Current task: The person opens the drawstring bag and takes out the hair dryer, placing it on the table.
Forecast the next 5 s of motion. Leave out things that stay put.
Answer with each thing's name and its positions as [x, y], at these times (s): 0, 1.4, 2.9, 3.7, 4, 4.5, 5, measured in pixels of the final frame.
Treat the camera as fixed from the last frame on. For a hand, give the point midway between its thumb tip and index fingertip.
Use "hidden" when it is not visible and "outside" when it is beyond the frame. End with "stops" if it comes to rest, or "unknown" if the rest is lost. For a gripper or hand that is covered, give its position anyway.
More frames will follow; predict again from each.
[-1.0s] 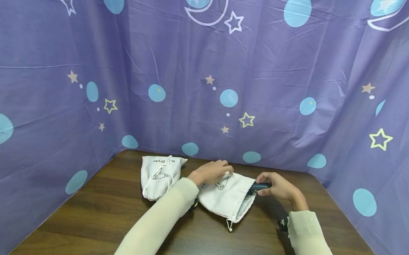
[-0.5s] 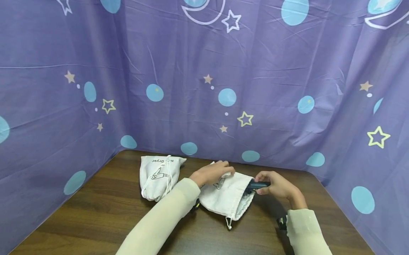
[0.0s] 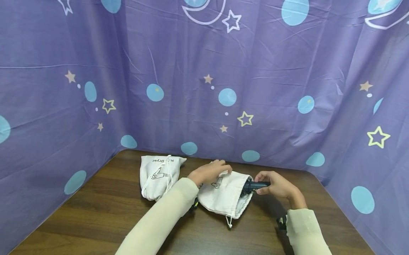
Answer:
white drawstring bag: [224, 193] [224, 194] [220, 192] [220, 192] [218, 192] stops
right hand: [252, 189] [252, 188] [260, 187] [260, 187] [261, 187] stops

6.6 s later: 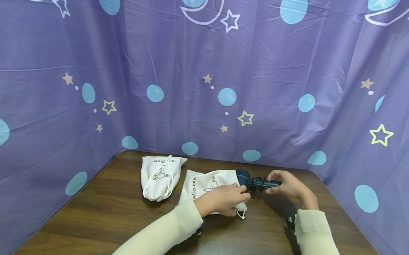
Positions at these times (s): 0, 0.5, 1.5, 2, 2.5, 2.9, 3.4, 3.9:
dark blue hair dryer: [249, 182] [249, 182] [248, 182] [250, 183] [258, 179] [265, 173] [277, 169] [285, 170]
left hand: [235, 206] [233, 205] [227, 204] [221, 203] [222, 204] stops
right hand: [263, 187] [260, 184] [258, 186] [262, 186] [272, 183] [279, 180] [291, 179] [298, 180]

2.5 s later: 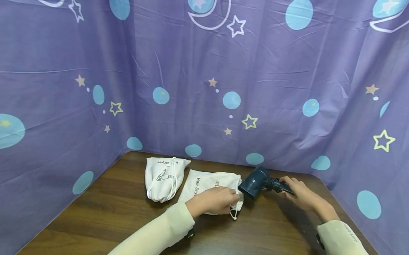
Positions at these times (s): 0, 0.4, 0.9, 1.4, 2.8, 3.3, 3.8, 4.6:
dark blue hair dryer: [262, 182] [269, 177] [280, 173] [289, 174] [298, 179] stops
left hand: [225, 206] [227, 207] [227, 208] [227, 208] [228, 209] [229, 209] [230, 211] [232, 217]
right hand: [276, 187] [283, 184] [294, 183] [302, 184] [304, 189] [301, 185] [281, 181] [253, 180]

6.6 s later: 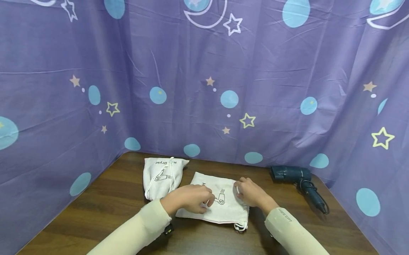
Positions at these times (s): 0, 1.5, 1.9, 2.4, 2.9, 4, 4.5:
white drawstring bag: [217, 198] [223, 197] [228, 197] [231, 197] [236, 196] [248, 194] [251, 193]
left hand: [201, 208] [190, 211] [194, 209] [198, 209] [203, 208] [215, 202] [219, 200]
right hand: [231, 192] [237, 193] [241, 193] [244, 193] [248, 193] [261, 193] [264, 192]

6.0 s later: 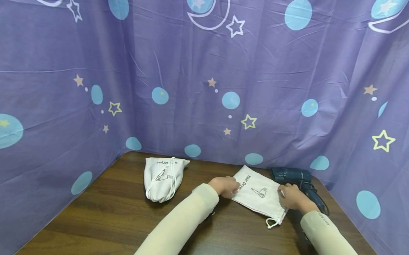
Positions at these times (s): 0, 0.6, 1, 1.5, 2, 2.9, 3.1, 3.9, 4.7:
left hand: [227, 194] [228, 194] [228, 191] [219, 185] [207, 181] [179, 170] [173, 170] [170, 177] [178, 179]

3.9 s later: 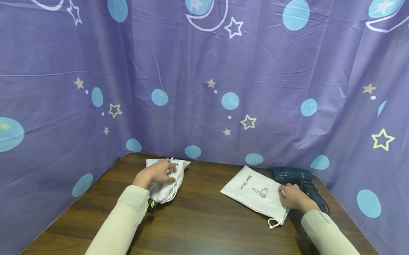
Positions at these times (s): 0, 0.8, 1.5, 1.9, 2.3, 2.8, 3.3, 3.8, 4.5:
white drawstring bag: [166, 182] [171, 183] [183, 185] [192, 185] [199, 186] [204, 188] [204, 188] stops
left hand: [170, 178] [178, 180] [190, 183] [198, 184] [206, 185] [213, 186] [210, 184] [206, 184] [207, 187]

